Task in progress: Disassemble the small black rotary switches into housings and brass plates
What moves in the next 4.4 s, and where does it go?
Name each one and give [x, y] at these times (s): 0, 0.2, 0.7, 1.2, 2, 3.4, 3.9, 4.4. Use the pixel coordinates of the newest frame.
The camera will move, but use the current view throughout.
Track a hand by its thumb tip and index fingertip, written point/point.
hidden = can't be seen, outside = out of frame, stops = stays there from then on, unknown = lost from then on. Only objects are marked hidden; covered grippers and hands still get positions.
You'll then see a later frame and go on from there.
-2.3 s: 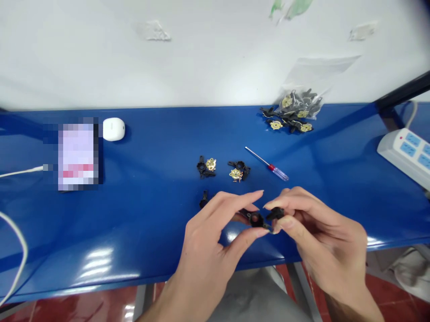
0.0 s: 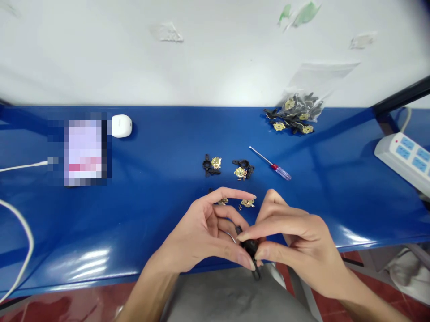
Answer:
black plastic switch housing: [251, 255] [251, 257] [252, 258] [264, 261] [267, 255] [253, 247] [256, 220] [257, 224]
small black round switch rotor: [251, 247] [250, 250] [254, 250] [269, 253] [275, 252] [257, 248] hidden hidden
left hand: [261, 277]/[254, 202] [262, 287]/[256, 204] [266, 280]/[259, 202] [275, 246]/[269, 216] [272, 230]/[265, 229] [262, 222]/[269, 217] [267, 230]/[282, 250] [262, 230]/[281, 231]
right hand: [249, 249]/[239, 240] [247, 254]/[237, 242] [254, 261]/[243, 243] [265, 262]/[260, 244] [276, 257]/[275, 243] [281, 257]/[256, 261] [284, 241]/[258, 227] [270, 234]/[255, 223]

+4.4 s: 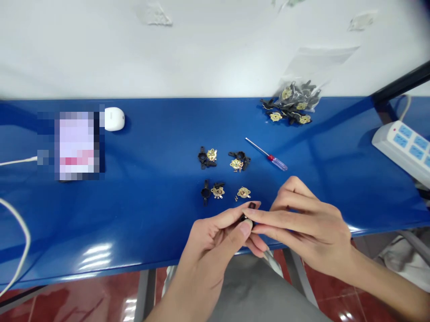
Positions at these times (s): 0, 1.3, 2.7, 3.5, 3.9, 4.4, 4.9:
black plastic switch housing: [249, 213] hidden [204, 129] [235, 218] stops
small black round switch rotor: hidden hidden [242, 140] [261, 160] [227, 209] [238, 197] [219, 190]
left hand: [254, 218]/[273, 219] [247, 168]/[269, 151] [204, 136]/[207, 127] [226, 215]/[237, 214] [236, 210]/[240, 200] [235, 202]/[239, 195] [221, 187]/[222, 181]
right hand: [262, 222]/[246, 210] [248, 147]/[242, 147] [239, 126]/[243, 161] [256, 138]/[282, 186] [224, 196]/[268, 225] [233, 177]/[263, 221] [262, 192]/[252, 210]

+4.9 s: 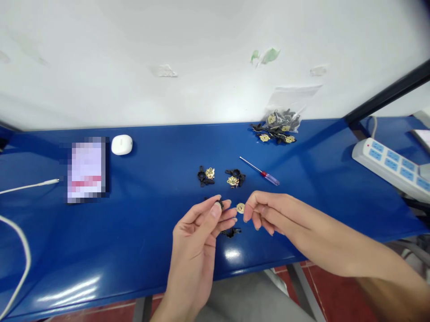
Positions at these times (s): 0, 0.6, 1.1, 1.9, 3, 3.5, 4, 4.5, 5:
small black round switch rotor: [219, 206] [221, 209] [224, 210] [225, 211] [231, 223] [234, 245] [232, 262] [235, 279] [226, 233]
left hand: [221, 203]/[222, 197] [223, 203]/[223, 202] [227, 206]/[226, 203] [226, 206]/[230, 206] [231, 214]/[234, 220] [242, 238]/[231, 245] [245, 273]/[228, 259] [238, 296]/[226, 271] [229, 231]/[232, 229]
right hand: [257, 206]/[250, 224] [250, 175]/[252, 198] [254, 179]/[248, 190] [250, 193]/[260, 218] [233, 223]/[237, 217] [231, 252]/[237, 240] [229, 272]/[233, 264] [226, 297]/[230, 260] [258, 214]/[247, 218]

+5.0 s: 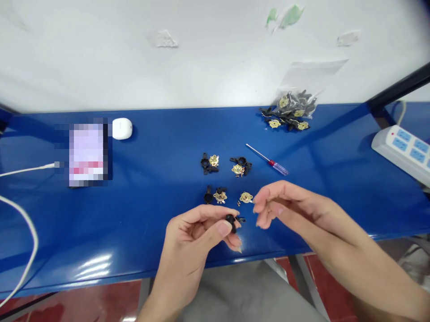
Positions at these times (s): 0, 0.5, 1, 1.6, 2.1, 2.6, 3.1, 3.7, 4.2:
small black round switch rotor: [230, 222] [230, 219] [234, 220] [240, 215] [238, 215] [242, 222] [249, 234] [249, 227] hidden
left hand: [233, 220]/[236, 218] [233, 222]/[234, 214] [238, 221]/[240, 214] [240, 218]/[245, 212] [235, 220]/[241, 218] [239, 228]/[243, 232] [243, 236]/[257, 238] [243, 231]/[254, 225] [239, 224]/[257, 220]
right hand: [266, 203]/[252, 207] [264, 188]/[260, 201] [257, 199]/[263, 222] [241, 198]/[239, 219] [237, 198]/[233, 213] [240, 213]/[231, 217] [250, 252]/[242, 222] [241, 240]/[234, 216] [248, 232]/[237, 212]

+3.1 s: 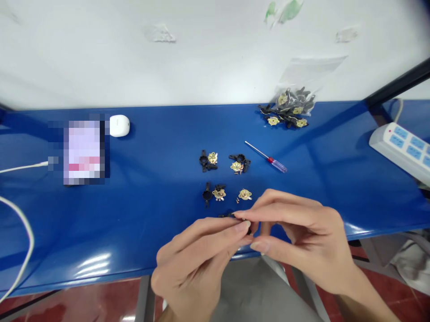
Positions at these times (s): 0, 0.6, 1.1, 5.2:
small black round switch rotor: [248, 229] [247, 222] hidden [152, 206]
left hand: [242, 231]/[256, 232] [241, 227]/[253, 219] [238, 220]/[256, 215] [171, 194]/[165, 187]
right hand: [249, 246]/[240, 217] [240, 235]/[233, 211] [247, 227]/[236, 207] [240, 257]/[238, 244]

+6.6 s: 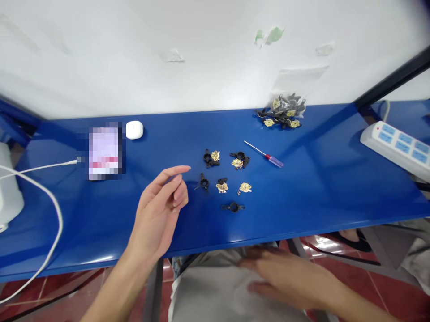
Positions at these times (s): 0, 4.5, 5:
left hand: [186, 177]/[190, 170] [179, 150]/[183, 151] [187, 148]/[190, 143]

